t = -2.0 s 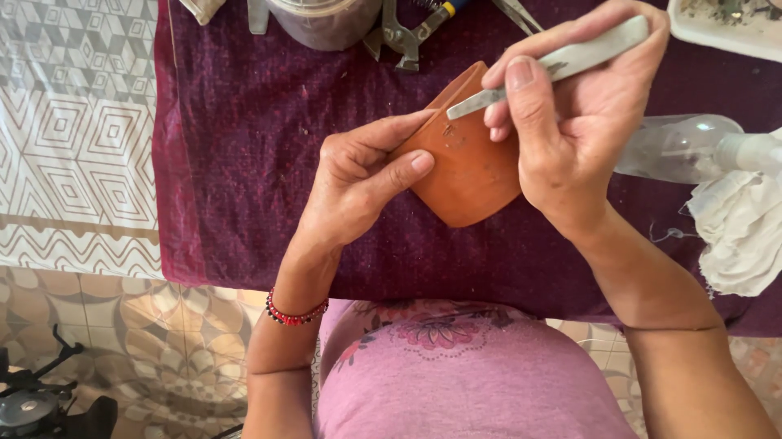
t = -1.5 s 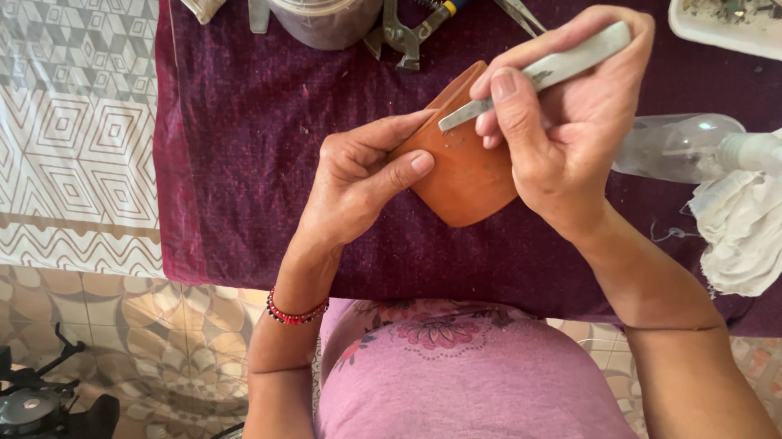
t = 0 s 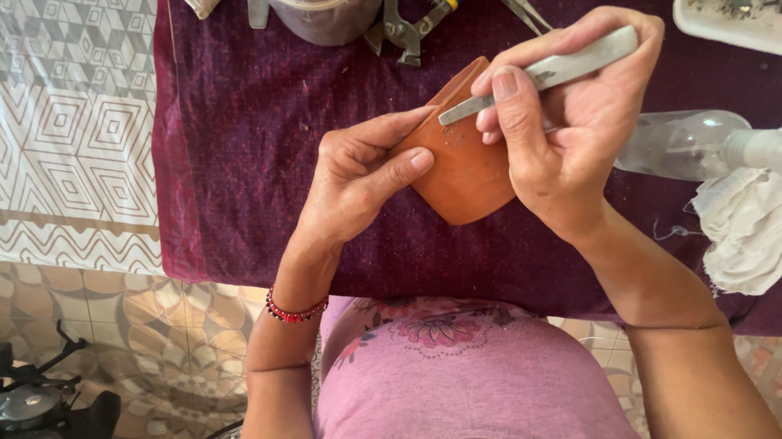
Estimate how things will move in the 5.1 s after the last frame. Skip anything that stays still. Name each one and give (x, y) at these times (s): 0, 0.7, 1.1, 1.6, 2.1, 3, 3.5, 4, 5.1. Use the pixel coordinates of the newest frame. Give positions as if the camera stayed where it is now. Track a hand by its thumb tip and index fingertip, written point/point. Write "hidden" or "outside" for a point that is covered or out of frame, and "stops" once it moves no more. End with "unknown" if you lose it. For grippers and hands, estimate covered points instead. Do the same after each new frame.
metal tweezers: (541, 74) (541, 75) (542, 77) (569, 61) (567, 61) (541, 82) (559, 62) (540, 72) (546, 81)
right hand: (508, 59)/(570, 50) (503, 63)/(565, 50) (506, 62)/(566, 53) (557, 40)/(590, 30) (544, 39)/(587, 30) (511, 71)/(551, 52) (535, 40)/(578, 27) (506, 58)/(563, 52) (513, 63)/(577, 63)

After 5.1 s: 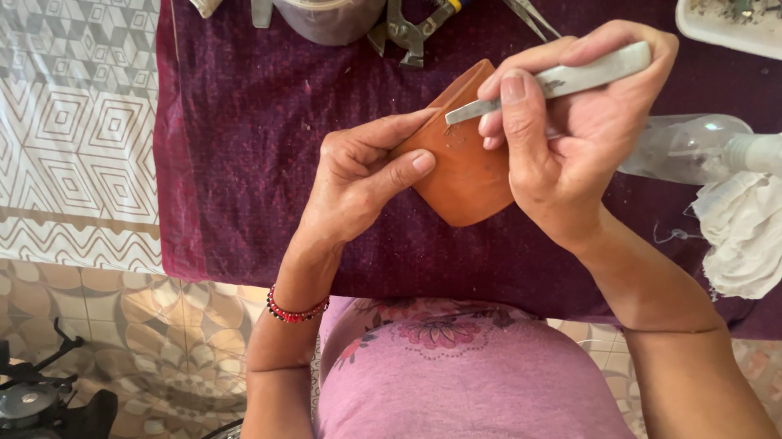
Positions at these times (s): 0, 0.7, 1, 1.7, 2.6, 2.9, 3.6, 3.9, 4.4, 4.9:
metal tweezers: (550, 83) (546, 84) (554, 77) (544, 83) (560, 82) (559, 90) (550, 83) (542, 81) (569, 68) (536, 85)
right hand: (517, 64)/(581, 64) (514, 65)/(574, 59) (522, 59)/(583, 55) (508, 69)/(566, 58) (535, 60)/(586, 58) (538, 68)/(587, 62) (523, 63)/(567, 53) (515, 65)/(553, 48) (546, 47)/(588, 40) (502, 74)/(552, 51)

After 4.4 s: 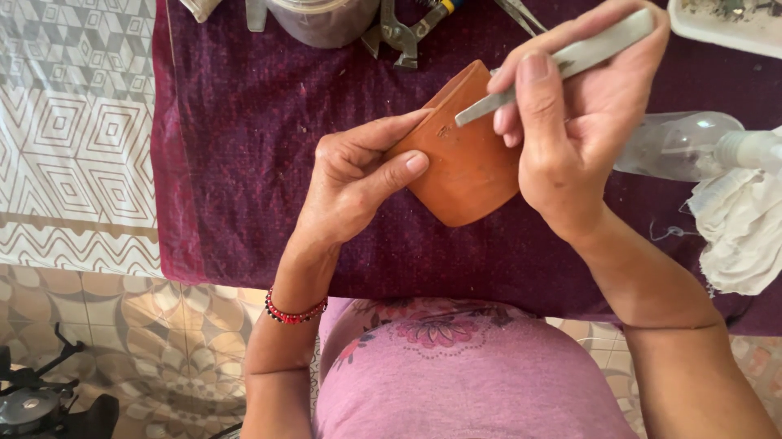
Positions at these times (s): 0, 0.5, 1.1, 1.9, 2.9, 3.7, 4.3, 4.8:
metal tweezers: (557, 67) (526, 85) (552, 81) (547, 82) (547, 84) (587, 50) (584, 44) (571, 42)
left hand: (422, 161)/(430, 113) (423, 161)/(430, 112) (423, 161)/(430, 113) (423, 161)/(430, 113) (420, 161)/(429, 115) (438, 186)/(438, 132) (503, 292)/(501, 225) (531, 294)/(551, 278)
right hand: (535, 47)/(576, 40) (492, 74)/(541, 51) (533, 61)/(573, 50) (523, 60)/(564, 51) (525, 63)/(563, 49) (585, 29)/outside (603, 22)/outside (598, 23)/(607, 29)

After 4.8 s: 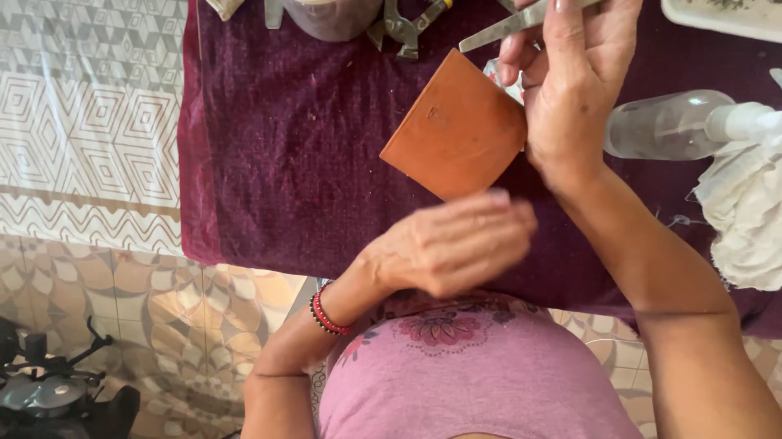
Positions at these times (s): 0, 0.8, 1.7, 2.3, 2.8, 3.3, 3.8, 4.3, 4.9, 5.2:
small terracotta pot: (455, 127) (448, 118) (435, 120) (404, 136) (433, 120) (464, 110) (463, 107) (399, 115) (363, 117) (363, 117)
metal tweezers: (538, 13) (514, 55) (522, 72) (525, 50) (534, 46) hidden hidden hidden hidden hidden
long grey tapered file: (272, 12) (272, 12) (272, 12) (272, 12) (272, 12) (272, 12) (272, 12) (301, 55) (351, 131) (564, 22)
left hand: (512, 259)/(532, 244) (426, 185)/(414, 62) (444, 183)/(370, 56) (404, 176)/(342, 86) (431, 181)/(364, 64) (451, 189)/(485, 158) (324, 84)/(335, 57) (266, 29)/(275, 16) (356, 232)/(319, 197) (482, 206)/(348, 55)
right hand: outside/(571, 0) (538, 5)/(516, 29) (535, 31)/(523, 36) outside/(520, 43) outside/(526, 34) (520, 18)/outside (465, 44)/(468, 40) (391, 45)/(379, 48) (330, 69)/(321, 34) (533, 8)/outside

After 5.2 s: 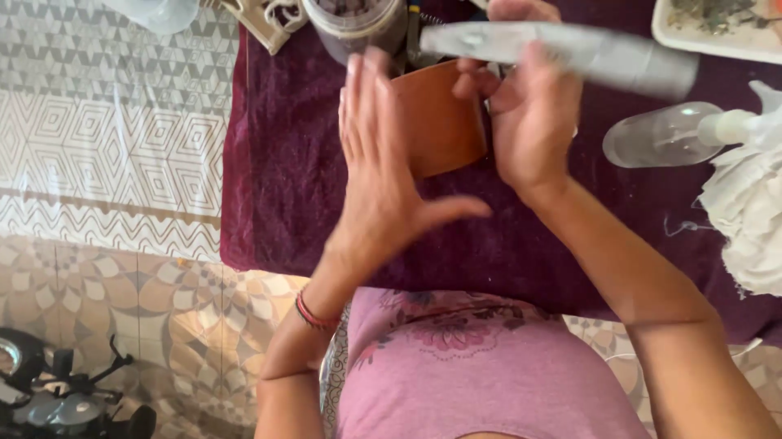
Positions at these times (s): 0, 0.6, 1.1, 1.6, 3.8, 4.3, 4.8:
small terracotta pot: (437, 119) (444, 135) (446, 133) (445, 146) (466, 125) (458, 141) (480, 136)
long grey tapered file: (560, 52) (531, 71) (522, 75) (478, 70) (447, 112) (479, 80) (456, 129)
left hand: (495, 211)/(381, 81) (455, 182)/(377, 96) (452, 190)/(379, 111) (479, 193)/(371, 120) (444, 174)/(408, 119) (477, 195)/(359, 135) (365, 143)/(387, 170)
right hand: (532, 42)/(505, 16) (508, 51)/(502, 33) (484, 75)/(456, 64) (420, 82)/(416, 76) (375, 163)/(370, 74) (434, 73)/outside (388, 155)/(390, 58)

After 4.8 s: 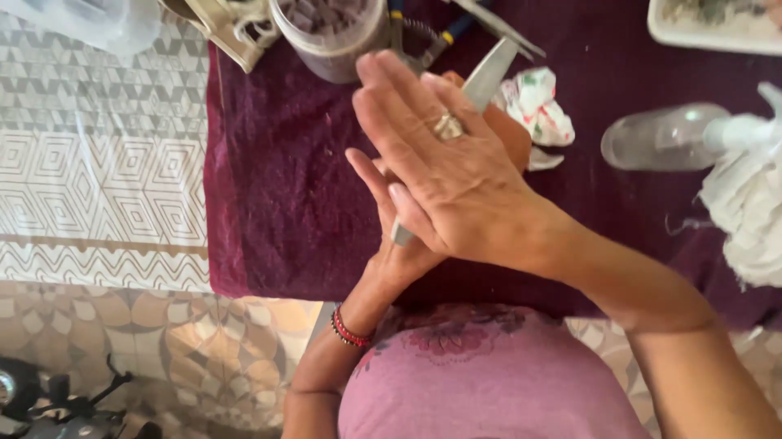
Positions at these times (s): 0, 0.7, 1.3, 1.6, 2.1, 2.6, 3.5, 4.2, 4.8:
small terracotta pot: (474, 140) (446, 141) (446, 131) (448, 128) (451, 125) (457, 119) (450, 127) (453, 133) (444, 131)
long grey tapered file: (450, 138) (483, 89) (497, 91) (488, 105) (501, 87) (463, 101) (491, 67) (494, 73) (534, 113)
left hand: (351, 155)/(377, 182) (462, 203)/(377, 137) (470, 195)/(389, 129) (464, 197)/(393, 124) (470, 193)/(395, 128) (477, 205)/(390, 130) (471, 196)/(386, 129) (468, 192)/(387, 129) (460, 194)/(384, 128)
right hand: (378, 169)/(373, 68) (463, 83)/(460, 81) (478, 198)/(481, 89) (469, 242)/(450, 143) (481, 224)/(473, 111) (445, 270)/(423, 153) (467, 204)/(457, 75) (456, 192)/(457, 74) (499, 116)/(490, 74)

